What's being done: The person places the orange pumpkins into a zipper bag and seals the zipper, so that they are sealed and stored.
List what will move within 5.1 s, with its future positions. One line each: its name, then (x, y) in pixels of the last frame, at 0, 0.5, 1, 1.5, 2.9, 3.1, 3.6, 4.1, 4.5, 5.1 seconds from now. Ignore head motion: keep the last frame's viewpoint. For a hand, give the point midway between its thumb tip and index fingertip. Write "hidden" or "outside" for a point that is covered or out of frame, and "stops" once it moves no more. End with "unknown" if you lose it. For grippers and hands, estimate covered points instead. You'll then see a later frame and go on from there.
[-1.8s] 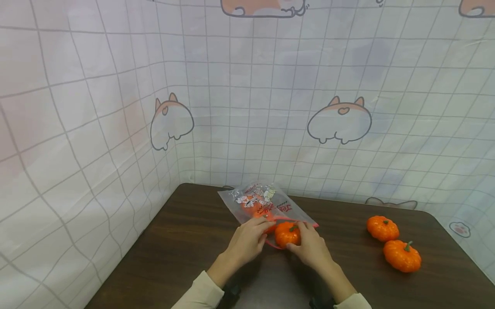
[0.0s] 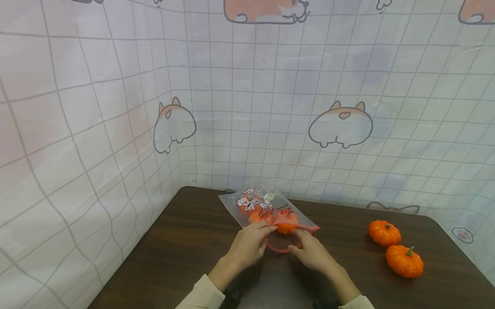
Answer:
small orange pumpkin: (405, 262) (405, 262) (405, 262) (405, 262) (405, 262) (405, 262) (404, 261) (405, 260) (397, 251) (381, 241)
right hand: (287, 236) (292, 235) (305, 225) (326, 214) (407, 238) (407, 244) (401, 251) (401, 251) (393, 241) (376, 233)

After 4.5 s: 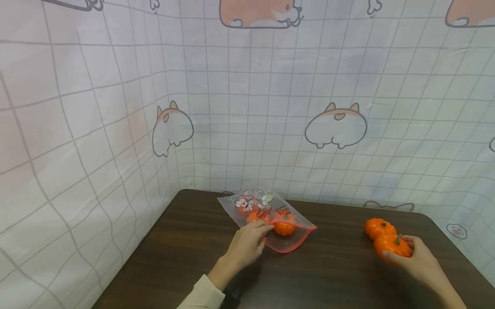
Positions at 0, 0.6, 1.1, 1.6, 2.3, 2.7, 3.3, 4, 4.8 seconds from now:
small orange pumpkin: (392, 248) (377, 238) (352, 238) (328, 242) (303, 244) (294, 243) (289, 242) (288, 241) (281, 236)
right hand: (389, 238) (372, 231) (348, 233) (324, 237) (300, 238) (291, 238) (287, 236) (286, 236) (284, 241)

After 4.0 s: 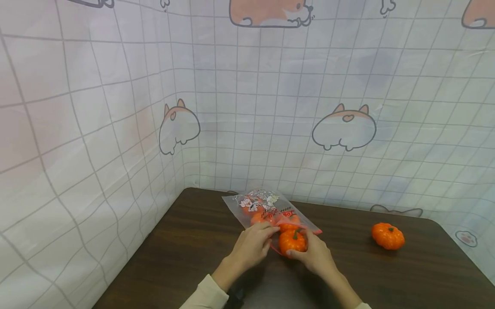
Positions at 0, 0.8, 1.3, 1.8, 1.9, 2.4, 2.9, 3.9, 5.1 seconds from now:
small orange pumpkin: (293, 243) (286, 238) (286, 232) (286, 228) stops
right hand: (291, 238) (289, 243) (289, 237) (288, 233) (289, 234) (321, 216) (363, 211) (381, 226) (376, 232)

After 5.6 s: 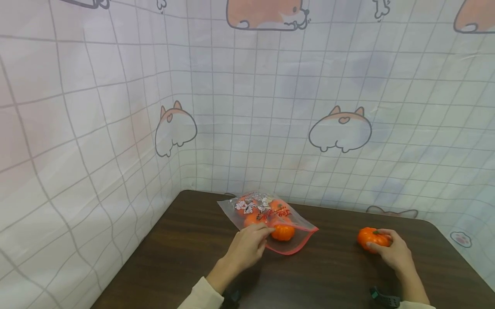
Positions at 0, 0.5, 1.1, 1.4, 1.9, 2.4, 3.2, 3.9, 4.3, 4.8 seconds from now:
small orange pumpkin: (374, 240) (371, 232) (350, 220) (336, 219) (319, 223) (303, 231) (293, 246) (288, 248) (287, 246) (286, 241)
right hand: (368, 231) (365, 223) (346, 215) (333, 215) (318, 219) (302, 227) (292, 241) (286, 243) (282, 241) (283, 237)

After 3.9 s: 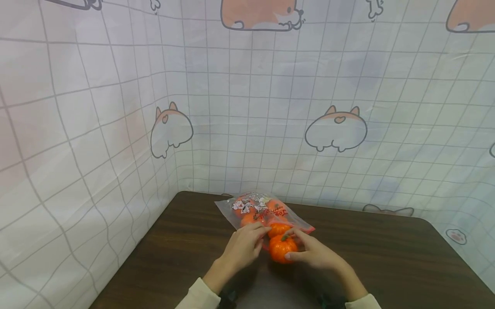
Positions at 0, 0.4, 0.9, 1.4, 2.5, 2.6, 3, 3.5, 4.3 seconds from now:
small orange pumpkin: (284, 248) (283, 245) (283, 241) (282, 240) (278, 236) (278, 236) (277, 235) (285, 228) (285, 228)
left hand: (266, 231) (266, 232) (268, 232) (268, 233) (269, 235) (269, 234) (269, 237) (268, 240) (279, 246)
right hand: (283, 243) (279, 241) (280, 237) (283, 237) (280, 241) (280, 241) (281, 241) (288, 226) (297, 219)

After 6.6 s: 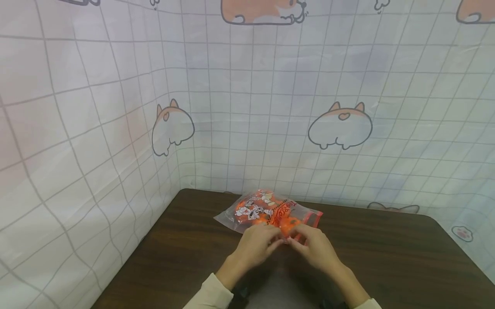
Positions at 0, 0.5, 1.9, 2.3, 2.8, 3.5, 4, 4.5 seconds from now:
left hand: (280, 237) (281, 235) (273, 223) (272, 221) (270, 219) (267, 216) stops
right hand: (285, 237) (284, 235) (290, 235) (294, 234) (297, 233) (300, 232) stops

